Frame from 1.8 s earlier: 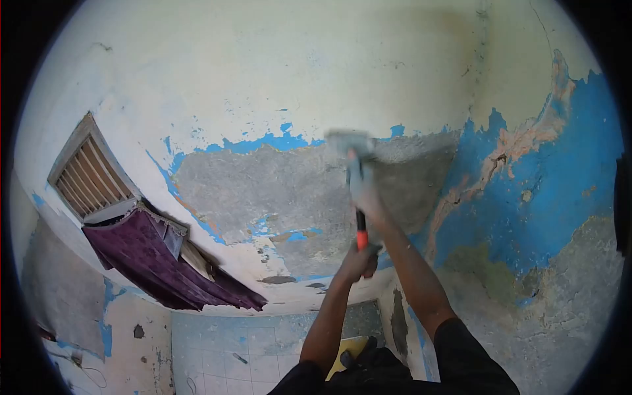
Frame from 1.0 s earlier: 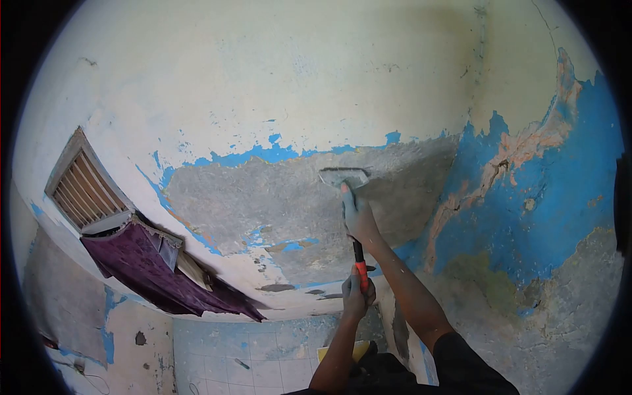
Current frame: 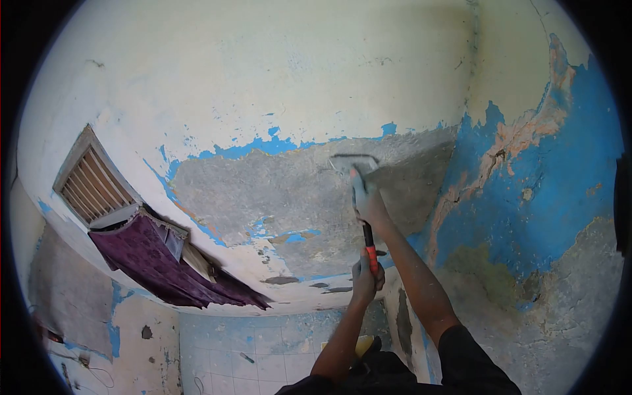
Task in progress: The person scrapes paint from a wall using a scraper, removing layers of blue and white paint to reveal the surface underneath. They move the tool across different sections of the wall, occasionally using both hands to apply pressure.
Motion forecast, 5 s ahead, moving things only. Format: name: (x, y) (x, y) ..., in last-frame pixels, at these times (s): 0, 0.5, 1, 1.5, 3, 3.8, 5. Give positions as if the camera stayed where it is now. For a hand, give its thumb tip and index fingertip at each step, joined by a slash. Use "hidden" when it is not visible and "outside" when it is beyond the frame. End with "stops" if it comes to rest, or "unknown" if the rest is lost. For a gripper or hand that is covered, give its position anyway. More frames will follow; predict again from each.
paint scraper with orange and black handle: (362, 210) (370, 229) (363, 200) (364, 204) (366, 193) (381, 185) (383, 183)
left hand: (360, 247)/(381, 253) (362, 274)/(376, 274) (355, 251)/(367, 259) (357, 256)/(369, 251) (346, 241)/(354, 255) (356, 229)/(363, 236) (359, 231)/(362, 225)
right hand: (353, 168)/(360, 194) (370, 193)/(369, 218) (364, 163)/(362, 185) (365, 166)/(363, 189) (375, 173)/(361, 193) (400, 158)/(381, 176) (398, 161)/(380, 178)

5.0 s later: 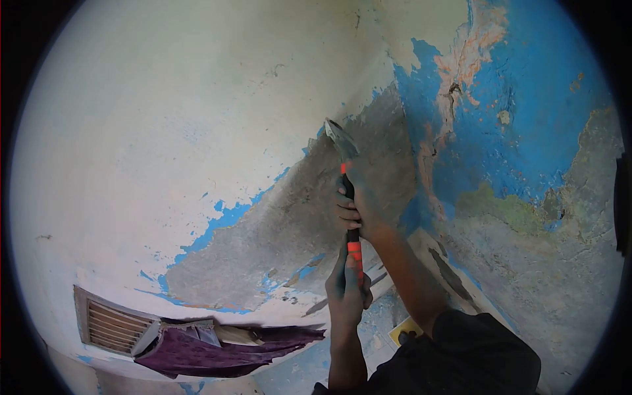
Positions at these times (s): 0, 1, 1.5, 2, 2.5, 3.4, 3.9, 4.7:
paint scraper with orange and black handle: (349, 194) (357, 179) (369, 162) (374, 175) (389, 181) (387, 157) (377, 186) (385, 156)
left hand: (351, 256)/(352, 244) (355, 248)/(364, 241) (369, 227)/(377, 225) (376, 231)/(382, 227) (393, 228)/(406, 229) (401, 218)/(393, 208) (394, 242)/(385, 228) (398, 218)/(390, 207)
right hand: (351, 161)/(343, 189) (359, 154)/(350, 184) (374, 131)/(364, 161) (375, 143)/(368, 170) (385, 150)/(385, 177) (385, 130)/(378, 152) (372, 162)/(370, 187) (382, 122)/(379, 148)

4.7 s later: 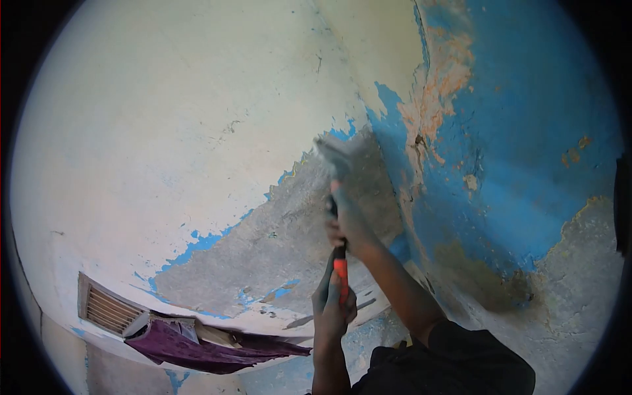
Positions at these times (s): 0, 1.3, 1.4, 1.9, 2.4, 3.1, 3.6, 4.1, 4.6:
paint scraper with orange and black handle: (337, 210) (336, 214) (343, 192) (337, 201) (337, 180) (338, 197) (345, 192) (344, 181) (346, 176)
left hand: (335, 273)/(339, 258) (328, 272)/(338, 261) (331, 257)/(340, 247) (329, 261)/(334, 248) (319, 246)/(330, 238) (327, 261)/(332, 247) (337, 255)/(342, 241) (329, 241)/(343, 239) (328, 235)/(342, 232)
right hand: (339, 174)/(333, 201) (337, 183)/(330, 211) (349, 162)/(340, 189) (342, 170)/(332, 199) (346, 151)/(332, 180) (341, 166)/(332, 194) (352, 161)/(342, 188) (358, 147)/(344, 174) (357, 146)/(348, 167)

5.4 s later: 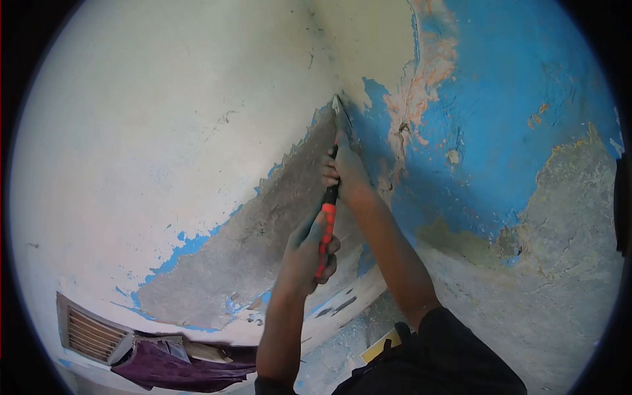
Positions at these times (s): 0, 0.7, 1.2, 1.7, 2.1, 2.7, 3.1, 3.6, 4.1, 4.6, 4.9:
paint scraper with orange and black handle: (334, 160) (334, 176) (335, 178) (336, 173) (336, 156) (322, 158) (323, 152) (333, 199) (341, 192) (346, 194) (348, 182)
left hand: (322, 221)/(329, 213) (330, 236)/(333, 226) (328, 232)/(334, 224) (331, 230)/(340, 225) (322, 214)/(328, 207) (289, 203)/(304, 207) (292, 195)/(305, 199) (322, 249)/(329, 241) (342, 244)/(343, 234) (350, 247)/(368, 251) (386, 234)/(386, 241)
right hand: (340, 132)/(332, 152) (339, 152)/(330, 172) (343, 153)/(333, 174) (342, 146)/(332, 168) (339, 131)/(330, 152) (336, 125)/(320, 144) (340, 119)/(322, 136) (340, 170)/(329, 190) (341, 164)/(334, 187) (338, 167)/(339, 188) (338, 153)/(336, 168)

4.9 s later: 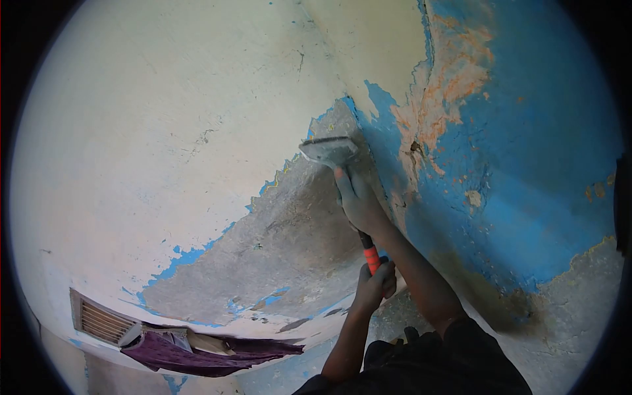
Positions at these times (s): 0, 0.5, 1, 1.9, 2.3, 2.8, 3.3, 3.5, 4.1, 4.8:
paint scraper with orange and black handle: (351, 203) (348, 195) (345, 189) (347, 193) (345, 226) (335, 222) (332, 220) (332, 218) (321, 230) (299, 265)
left hand: (390, 262)/(388, 270) (398, 258)/(397, 267) (392, 252)/(393, 259) (383, 267)/(378, 274) (384, 279)/(381, 288) (388, 273)/(391, 279) (385, 270)/(388, 278) (387, 268)/(390, 276) (379, 277)/(379, 284) (343, 306)/(343, 312)
right hand: (339, 170)/(337, 187) (333, 164)/(332, 175) (329, 161)/(331, 181) (341, 156)/(337, 184) (333, 196)/(336, 218) (315, 197)/(318, 215) (313, 193)/(318, 214) (314, 193)/(322, 216) (298, 203)/(305, 220) (294, 270)/(299, 286)

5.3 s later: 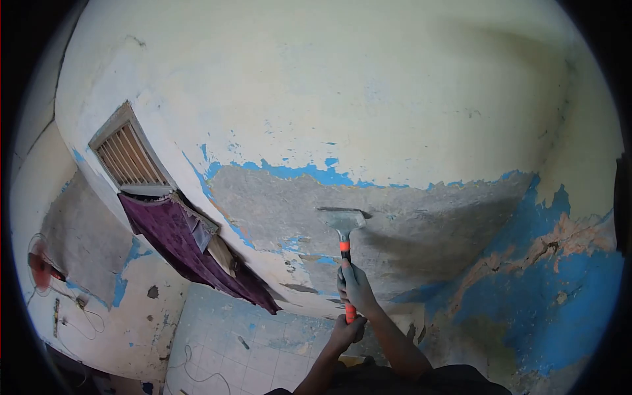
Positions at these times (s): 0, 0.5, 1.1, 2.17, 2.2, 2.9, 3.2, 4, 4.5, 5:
paint scraper with orange and black handle: (346, 262) (329, 240) (329, 243) (344, 242) (344, 243) (349, 256) (359, 247) (361, 249) (364, 249) (363, 235)
left hand: (365, 315)/(360, 326) (343, 312)/(340, 325) (333, 315)/(330, 325) (349, 312)/(341, 322) (349, 311)/(341, 321) (354, 316)/(345, 325) (359, 309)/(352, 316) (355, 316)/(345, 324) (355, 316)/(346, 321) (354, 307)/(346, 313)
right hand: (344, 260)/(342, 277) (321, 235)/(318, 259) (319, 238)/(314, 261) (341, 238)/(339, 265) (341, 235)/(339, 263) (348, 243)/(346, 267) (357, 238)/(354, 264) (358, 241)/(353, 267) (359, 241)/(354, 267) (359, 227)/(355, 255)

